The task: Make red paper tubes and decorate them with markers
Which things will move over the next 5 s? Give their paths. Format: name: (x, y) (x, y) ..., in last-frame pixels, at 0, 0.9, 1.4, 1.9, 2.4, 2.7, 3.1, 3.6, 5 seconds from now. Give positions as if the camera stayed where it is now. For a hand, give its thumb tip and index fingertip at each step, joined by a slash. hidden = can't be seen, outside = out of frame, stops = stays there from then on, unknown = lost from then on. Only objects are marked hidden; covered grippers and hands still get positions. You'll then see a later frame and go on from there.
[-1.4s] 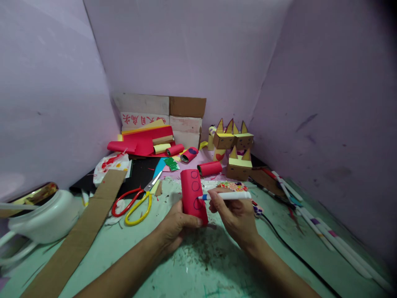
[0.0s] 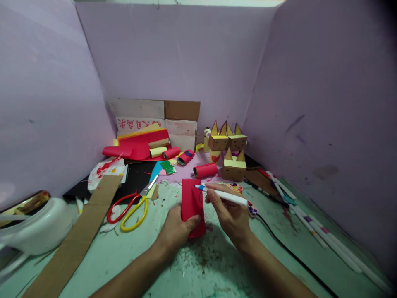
red paper tube with drawn circles: (193, 207) (193, 208) (194, 208) (194, 209) (189, 204) (190, 205) (190, 204) (191, 205) (191, 195)
white marker with blue tip: (222, 195) (217, 196) (223, 193) (223, 193) (226, 191) (219, 196) (216, 196) (213, 200) (211, 191)
left hand: (207, 216)/(200, 210) (205, 218)/(200, 215) (205, 218)/(200, 215) (207, 218)/(199, 214) (204, 222)/(201, 206) (209, 222)/(204, 204) (207, 223)/(204, 206) (204, 226)/(203, 207) (204, 219)/(201, 201)
right hand: (209, 190)/(206, 187) (204, 191)/(199, 188) (209, 187)/(206, 192) (210, 187)/(205, 183) (213, 187)/(209, 184) (205, 192)/(202, 193) (203, 193)/(201, 194) (198, 197)/(195, 196) (203, 191)/(206, 179)

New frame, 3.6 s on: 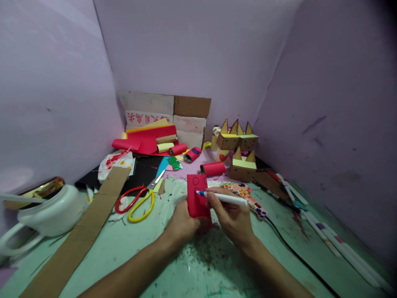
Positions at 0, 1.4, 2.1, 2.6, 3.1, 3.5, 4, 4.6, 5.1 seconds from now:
red paper tube with drawn circles: (198, 201) (200, 191) (195, 191) (197, 191) (196, 191) (197, 191) (198, 191) (195, 189) (195, 189)
white marker with blue tip: (223, 198) (220, 189) (227, 196) (225, 196) (225, 197) (229, 194) (225, 198) (229, 196) (233, 195)
left hand: (211, 223)/(211, 205) (214, 217)/(209, 199) (212, 212)/(207, 203) (214, 212)/(210, 199) (214, 213)/(208, 205) (213, 213)/(208, 200) (215, 214)/(210, 198) (210, 212)/(205, 199) (210, 211)/(205, 200)
right hand: (208, 194)/(204, 193) (212, 188)/(215, 176) (215, 191)/(211, 197) (213, 192)/(209, 196) (214, 192)/(212, 202) (217, 189)/(213, 195) (213, 194)/(209, 196) (216, 191)/(213, 195) (222, 189)/(217, 195)

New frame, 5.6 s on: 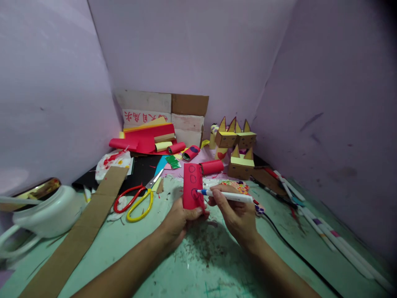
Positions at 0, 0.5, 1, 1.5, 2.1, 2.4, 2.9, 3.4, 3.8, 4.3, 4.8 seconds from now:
white marker with blue tip: (226, 195) (224, 196) (221, 197) (218, 200) (221, 196) (219, 198) (221, 197) (223, 195) (219, 199) stops
right hand: (213, 191)/(210, 193) (212, 193)/(209, 195) (209, 194)/(206, 193) (207, 196)/(204, 198) (208, 194)/(205, 194) (207, 195)/(204, 196) (209, 194)/(207, 195) (210, 194)/(207, 194) (208, 196)/(205, 198) stops

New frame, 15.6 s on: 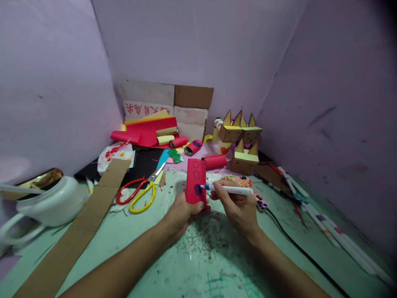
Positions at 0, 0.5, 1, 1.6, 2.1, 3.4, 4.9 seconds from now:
red paper tube with drawn circles: (196, 182) (197, 182) (196, 183) (196, 183) (196, 182) (196, 183) (206, 192)
left hand: (211, 204)/(204, 194) (213, 203)/(206, 194) (213, 201)/(207, 190) (213, 201)/(206, 194) (212, 202)/(205, 195) (211, 204)/(204, 194) (221, 218)/(209, 194)
right hand: (215, 186)/(212, 187) (211, 188)/(209, 187) (210, 190)/(207, 191) (211, 189)/(209, 193) (213, 187)/(211, 195) (218, 182)/(215, 189) (223, 174)/(223, 173)

